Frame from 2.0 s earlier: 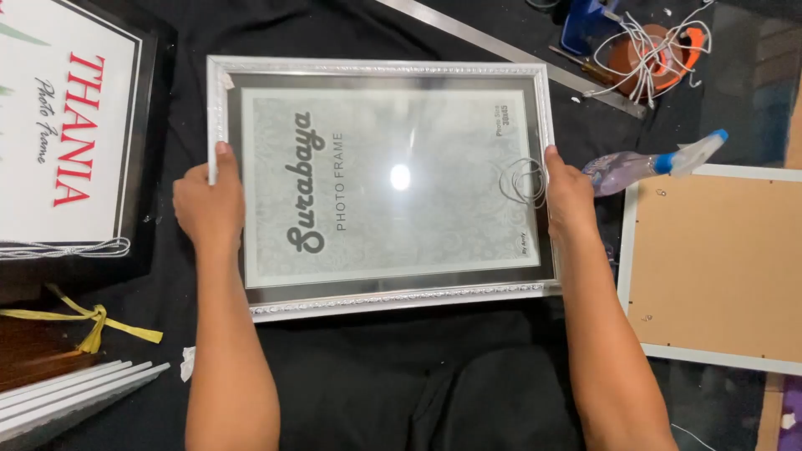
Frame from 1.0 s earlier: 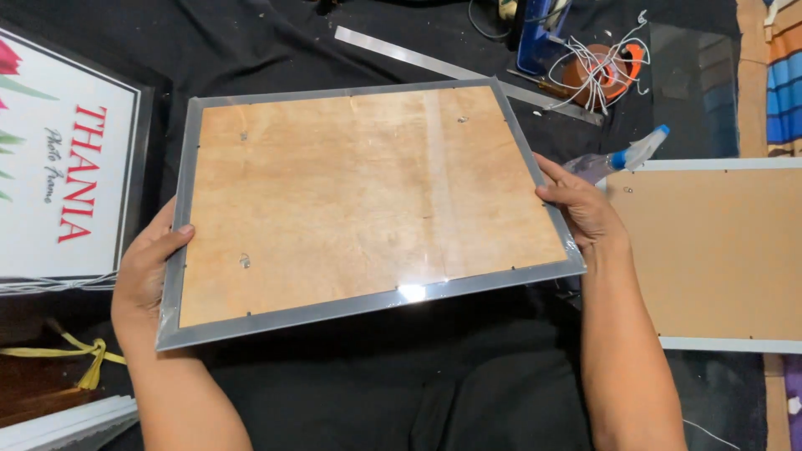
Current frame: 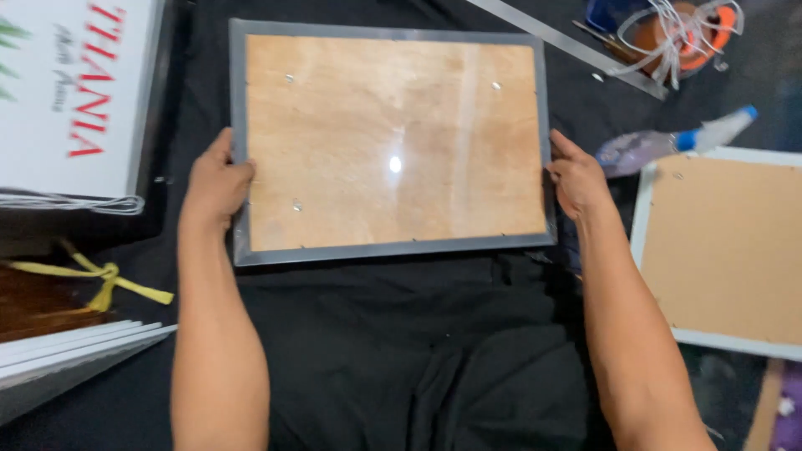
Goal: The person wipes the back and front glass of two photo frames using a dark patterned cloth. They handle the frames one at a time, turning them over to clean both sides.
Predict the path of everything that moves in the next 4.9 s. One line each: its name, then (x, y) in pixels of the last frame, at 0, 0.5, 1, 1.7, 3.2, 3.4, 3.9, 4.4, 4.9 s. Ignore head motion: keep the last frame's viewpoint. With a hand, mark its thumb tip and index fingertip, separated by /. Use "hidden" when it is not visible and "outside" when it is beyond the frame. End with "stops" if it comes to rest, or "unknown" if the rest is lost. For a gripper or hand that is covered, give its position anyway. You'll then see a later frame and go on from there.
silver-white Surabaya photo frame with wooden back: (395, 142) (376, 130) (388, 138) stops
dark navy patterned cloth: (571, 253) (571, 253) (614, 234) (468, 205) (434, 182) (436, 179) (434, 182) (455, 168) (302, 220)
left hand: (261, 161)/(246, 124) (262, 154)/(216, 129) (382, 205)/(362, 160) (443, 196)/(456, 200) (404, 150)/(403, 164) (424, 194)/(406, 189) (361, 185)/(332, 173) (273, 164)/(250, 149) (267, 151)/(239, 134)
right hand: (548, 166)/(552, 131) (576, 194)/(551, 171) (610, 207)/(601, 206) (520, 207)/(543, 175) (493, 173)/(507, 184) (462, 226)/(479, 221) (504, 206)/(518, 178) (447, 185)/(473, 156) (256, 261)/(249, 222)

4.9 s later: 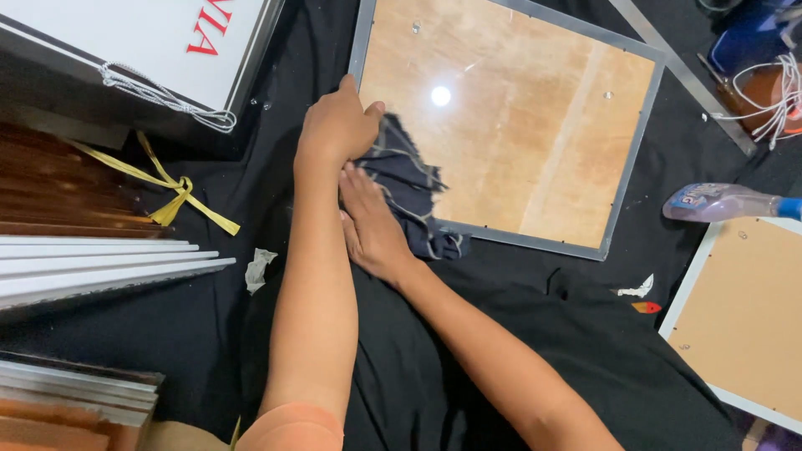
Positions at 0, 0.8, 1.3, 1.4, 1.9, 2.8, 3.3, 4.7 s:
dark navy patterned cloth: (397, 185) (450, 189) (456, 206) (525, 213) (407, 172) (512, 158) (520, 146) (567, 78)
left hand: (380, 104)/(347, 77) (360, 128)/(367, 141) (361, 137)/(365, 143) (364, 136)/(367, 154) (384, 107)/(357, 108) (385, 105)/(367, 82) (394, 112)/(364, 88) (396, 126)/(371, 98)
right hand: (338, 215)/(339, 172) (421, 226)/(420, 194) (465, 240)/(474, 200) (528, 243)/(548, 206) (356, 208)/(365, 167) (467, 155)/(490, 130) (509, 159)/(530, 127) (518, 90)/(539, 57)

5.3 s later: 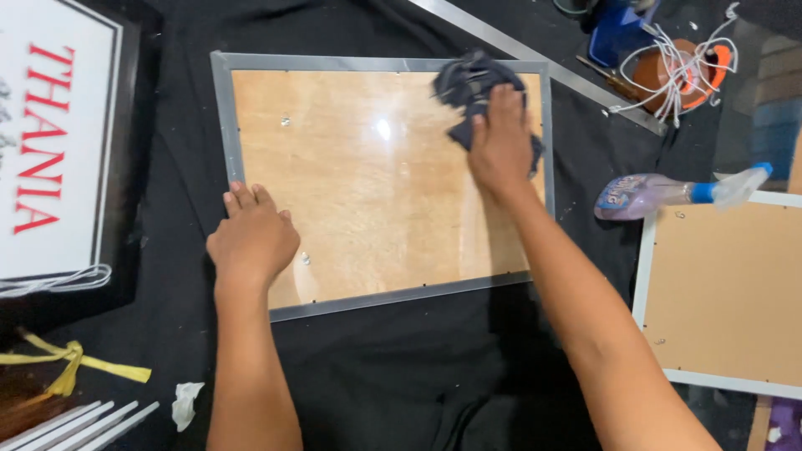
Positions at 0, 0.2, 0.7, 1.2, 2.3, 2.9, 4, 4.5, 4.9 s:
dark navy patterned cloth: (485, 106) (500, 97) (262, 81) (492, 79) (480, 228) (267, 145) (493, 259) (513, 155) (520, 170)
left hand: (282, 220)/(256, 194) (281, 222)/(257, 191) (288, 228)/(257, 187) (291, 221)/(249, 193) (166, 179)/(115, 158) (143, 167)/(117, 160) (365, 258)/(305, 170) stops
right hand: (477, 118)/(497, 87) (484, 98)/(508, 80) (212, 109)/(222, 69) (495, 90)/(518, 63) (452, 258)/(461, 221) (237, 146)/(230, 99) (482, 287)/(515, 257) (517, 109)/(550, 91) (508, 210)/(519, 172)

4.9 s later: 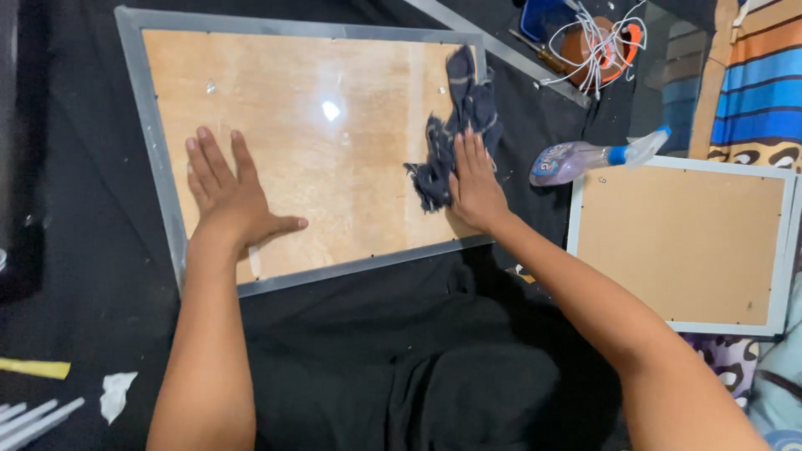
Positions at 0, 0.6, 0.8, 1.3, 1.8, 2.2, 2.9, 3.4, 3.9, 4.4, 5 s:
dark navy patterned cloth: (459, 134) (322, 230) (264, 226) (457, 180) (247, 143) (318, 113) (412, 105) (252, 93) (446, 175) (268, 241) (407, 163)
left hand: (304, 225)/(233, 133) (202, 178)/(169, 178) (192, 177)/(136, 161) (192, 181)/(146, 163) (178, 165)/(149, 173) (212, 158)/(153, 166) (176, 166)/(147, 173) (153, 146)/(148, 173) (188, 148)/(157, 170) (192, 151)/(148, 160) (185, 158)/(158, 164)
right hand: (450, 174)/(458, 137) (279, 260)/(278, 215) (202, 273)/(192, 225) (445, 165)/(478, 151) (226, 154)/(228, 98) (435, 72)/(469, 47) (419, 67)/(450, 45) (193, 105)/(210, 49) (438, 203)/(455, 165) (201, 291)/(197, 238) (365, 131)/(396, 109)

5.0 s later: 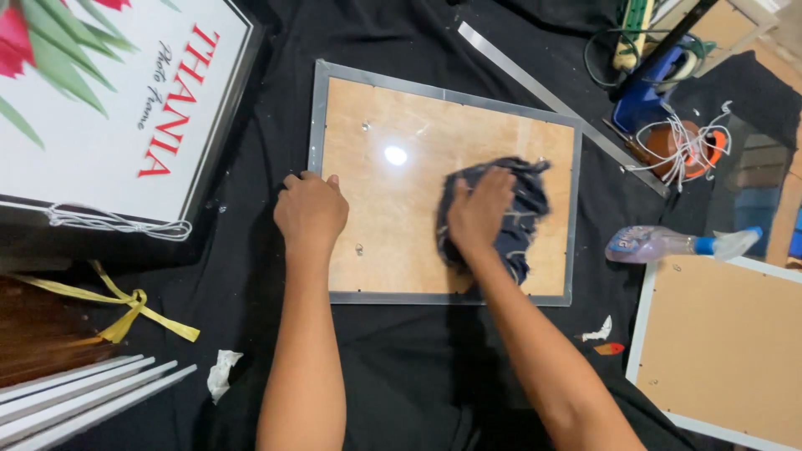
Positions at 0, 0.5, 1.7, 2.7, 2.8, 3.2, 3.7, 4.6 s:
silver-white Surabaya photo frame with wooden back: (449, 194) (449, 194) (454, 215) (445, 197) (444, 195) (442, 199) (448, 224) (444, 246)
dark navy patterned cloth: (499, 217) (379, 139) (512, 322) (710, 236) (666, 214) (655, 218) stops
left hand: (331, 179)/(303, 180) (326, 175)/(311, 193) (367, 251)/(307, 218) (350, 200)/(301, 186) (349, 198)/(302, 185) (344, 193)/(319, 197) (315, 174)/(319, 205) (310, 248)/(315, 212)
right hand: (463, 183)/(495, 169) (350, 119)/(365, 78) (561, 323)/(558, 318) (725, 265)/(730, 235) (647, 259)/(652, 237) (567, 236)/(577, 227) (614, 226)/(621, 252) (635, 284)/(616, 249)

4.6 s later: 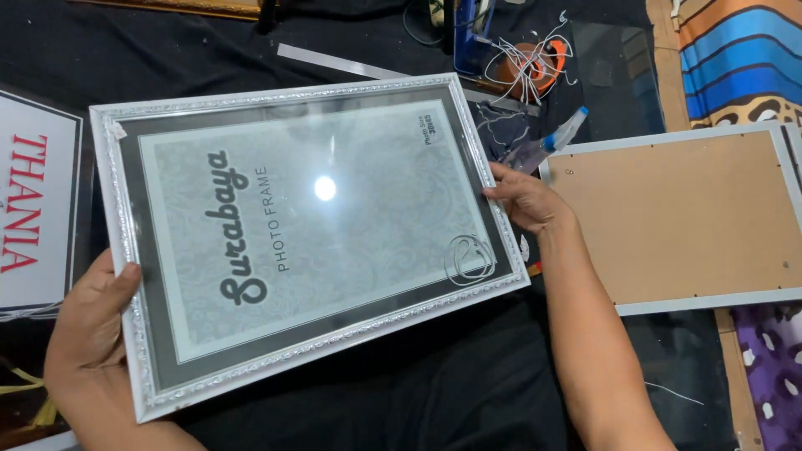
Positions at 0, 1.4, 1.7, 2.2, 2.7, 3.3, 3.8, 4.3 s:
dark navy patterned cloth: (504, 129) (504, 129) (504, 129) (504, 129) (504, 129) (465, 126) (411, 206) (484, 298)
left hand: (138, 263)/(152, 236) (175, 225)/(151, 266) (187, 234)/(171, 284) (199, 231)/(177, 247) (272, 242)/(242, 234) (274, 233)/(244, 228) (363, 243)/(327, 210) (398, 242)/(398, 229)
right hand: (484, 194)/(468, 171) (447, 188)/(442, 184) (450, 190)/(442, 193) (467, 180)/(471, 168) (467, 177)/(461, 160) (483, 135)/(483, 105) (446, 169)/(435, 146) (479, 240)/(466, 227)

